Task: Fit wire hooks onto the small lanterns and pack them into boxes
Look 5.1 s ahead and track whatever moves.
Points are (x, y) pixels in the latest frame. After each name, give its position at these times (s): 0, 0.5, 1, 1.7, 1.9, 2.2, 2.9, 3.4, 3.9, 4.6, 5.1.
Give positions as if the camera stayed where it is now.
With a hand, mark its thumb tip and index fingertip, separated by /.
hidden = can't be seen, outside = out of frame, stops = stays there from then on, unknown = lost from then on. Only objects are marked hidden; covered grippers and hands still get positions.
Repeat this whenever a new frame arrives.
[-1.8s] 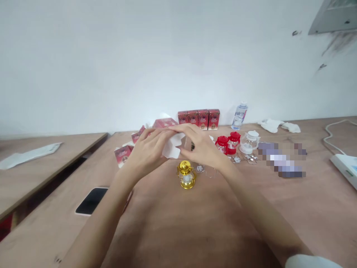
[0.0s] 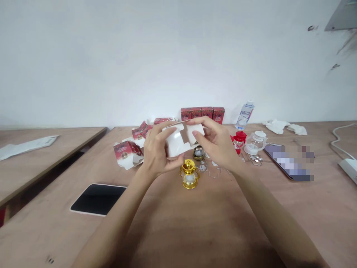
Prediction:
gold mini lantern: (189, 174) (189, 174) (189, 174) (189, 174) (189, 174) (189, 174) (189, 174) (189, 174) (189, 174) (183, 149) (181, 160)
red cardboard lantern box: (178, 139) (177, 141) (174, 140) (174, 144) (174, 146) (174, 146) (179, 144) (180, 140) (152, 141) (173, 171) (176, 167)
left hand: (185, 151)/(178, 127) (190, 153)/(180, 124) (182, 144)/(177, 132) (178, 150)/(179, 137) (186, 155)/(182, 138) (189, 157)/(179, 138) (188, 153)/(188, 129) (193, 171)/(182, 129) (157, 144)/(141, 113) (180, 182)/(161, 163) (182, 186)/(166, 166)
right hand: (195, 133)/(186, 125) (195, 130)/(194, 130) (197, 124)/(190, 131) (182, 141)/(188, 137) (179, 143)/(184, 136) (180, 142)/(183, 137) (186, 140)/(189, 131) (182, 145)/(183, 123) (179, 183)/(175, 157) (184, 151)/(198, 124) (179, 172)/(175, 158)

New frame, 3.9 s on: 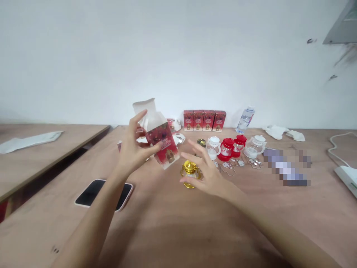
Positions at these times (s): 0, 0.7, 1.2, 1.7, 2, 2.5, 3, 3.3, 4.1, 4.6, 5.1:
gold mini lantern: (190, 173) (186, 149) (183, 159) (187, 174) hidden hidden hidden hidden hidden hidden hidden
red cardboard lantern box: (161, 140) (177, 169) (181, 166) (187, 174) (186, 176) (184, 179) (179, 177) (184, 132) (227, 120) stops
bronze mini lantern: (201, 144) (201, 144) (201, 144) (201, 144) (201, 144) (201, 144) (201, 144) (201, 144) (201, 144) (197, 148) (211, 132)
left hand: (162, 143)/(149, 113) (181, 180)/(165, 161) (184, 184)/(169, 164) (183, 189)/(184, 168) (185, 192)/(185, 170) (185, 185)/(172, 161) (188, 200)/(188, 179) (183, 189)/(181, 168) unknown
right hand: (181, 181)/(179, 155) (188, 150)/(201, 126) (182, 171)/(179, 157) (195, 164)/(189, 175) (188, 165)/(184, 145) (180, 172)/(165, 164) (180, 184)/(163, 168) (187, 145)/(183, 110) (228, 123)/(230, 107) (200, 148)/(190, 138) (222, 138)/(213, 143)

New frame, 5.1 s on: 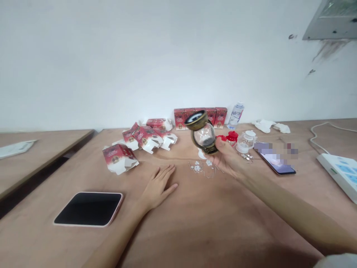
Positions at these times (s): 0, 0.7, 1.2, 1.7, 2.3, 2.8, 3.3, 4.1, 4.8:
bronze mini lantern: (202, 132) (207, 182) (206, 183) (210, 179) (210, 178) (209, 179) (207, 181) (209, 181) (211, 178)
left hand: (177, 185)/(176, 168) (191, 167)/(192, 167) (191, 164)/(189, 166) (203, 171)/(206, 169) (202, 177)/(208, 179) (198, 182)/(204, 185) (192, 165)/(193, 163) (196, 162)/(195, 164) (201, 172)/(202, 165)
right hand: (214, 137)/(205, 142) (195, 198)/(196, 180) (196, 196)/(197, 181) (197, 193)/(199, 178) (196, 191)/(198, 176) (197, 193)/(200, 179) (196, 196)/(199, 181) (196, 197)/(199, 181) (197, 194)/(199, 177)

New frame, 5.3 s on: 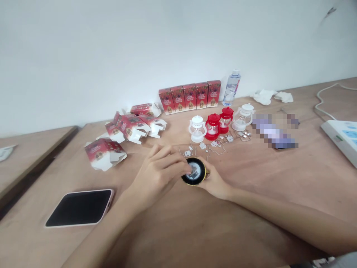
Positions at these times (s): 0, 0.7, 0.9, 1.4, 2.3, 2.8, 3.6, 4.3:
bronze mini lantern: (195, 171) (194, 171) (194, 171) (192, 175) (190, 165) (190, 160) (140, 160) (167, 173)
left hand: (185, 168)/(190, 173) (189, 178)/(193, 171) (192, 190)/(192, 173) (181, 172)/(187, 178) (180, 172)/(180, 170) (172, 171)/(173, 160) (155, 163)/(143, 154) (165, 178)/(166, 165)
right hand: (186, 184)/(188, 166) (187, 183)/(188, 164) (187, 183)/(188, 164) (186, 186)/(189, 170) (192, 176)/(200, 154) (193, 168)/(202, 158) (174, 171)/(172, 171) (178, 176)/(173, 179)

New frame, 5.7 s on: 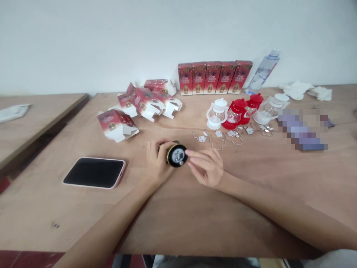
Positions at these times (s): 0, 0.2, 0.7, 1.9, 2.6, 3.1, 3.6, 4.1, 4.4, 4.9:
bronze mini lantern: (175, 154) (172, 152) (163, 147) (176, 152) (178, 154) (177, 154) (165, 145) (175, 151) (182, 156) (182, 156)
left hand: (178, 152)/(175, 144) (176, 151)/(172, 143) (172, 150)/(176, 144) (182, 151)/(181, 142) (184, 153)/(183, 144) (182, 152)/(179, 142) (173, 144)/(166, 135) (179, 150)/(176, 141) (185, 154)/(185, 147) (186, 154)/(185, 146)
right hand: (191, 164)/(187, 162) (195, 154)/(190, 150) (185, 155)/(180, 156) (190, 163)/(186, 169) (189, 163)/(188, 169) (191, 163)/(189, 158) (181, 160)/(176, 157) (186, 164)/(183, 165) (187, 161)/(184, 161) (188, 159)/(186, 159)

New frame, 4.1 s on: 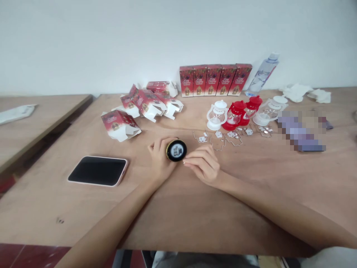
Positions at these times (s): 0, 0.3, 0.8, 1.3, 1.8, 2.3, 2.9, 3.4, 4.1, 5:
bronze mini lantern: (176, 150) (183, 155) (183, 155) (179, 153) (177, 151) (177, 151) (179, 152) (180, 153) (181, 152) (175, 150)
small white battery cover: (202, 139) (202, 139) (202, 139) (202, 139) (202, 139) (197, 138) (198, 139) (197, 145) (179, 152) (176, 150)
left hand: (179, 150)/(177, 141) (186, 154)/(185, 146) (186, 154)/(186, 146) (182, 153)/(181, 143) (180, 152)/(177, 142) (180, 151)/(178, 141) (180, 152)/(179, 142) (182, 152)/(181, 143) (179, 152)/(180, 143) (177, 151)/(172, 140)
right hand: (186, 163)/(183, 164) (187, 160)/(184, 160) (189, 158)/(186, 158) (206, 141)/(198, 137) (207, 139)/(205, 137) (199, 141)/(200, 138) (199, 140)/(197, 139) (199, 145)/(198, 150) (189, 160)/(176, 156) (208, 142)/(200, 140)

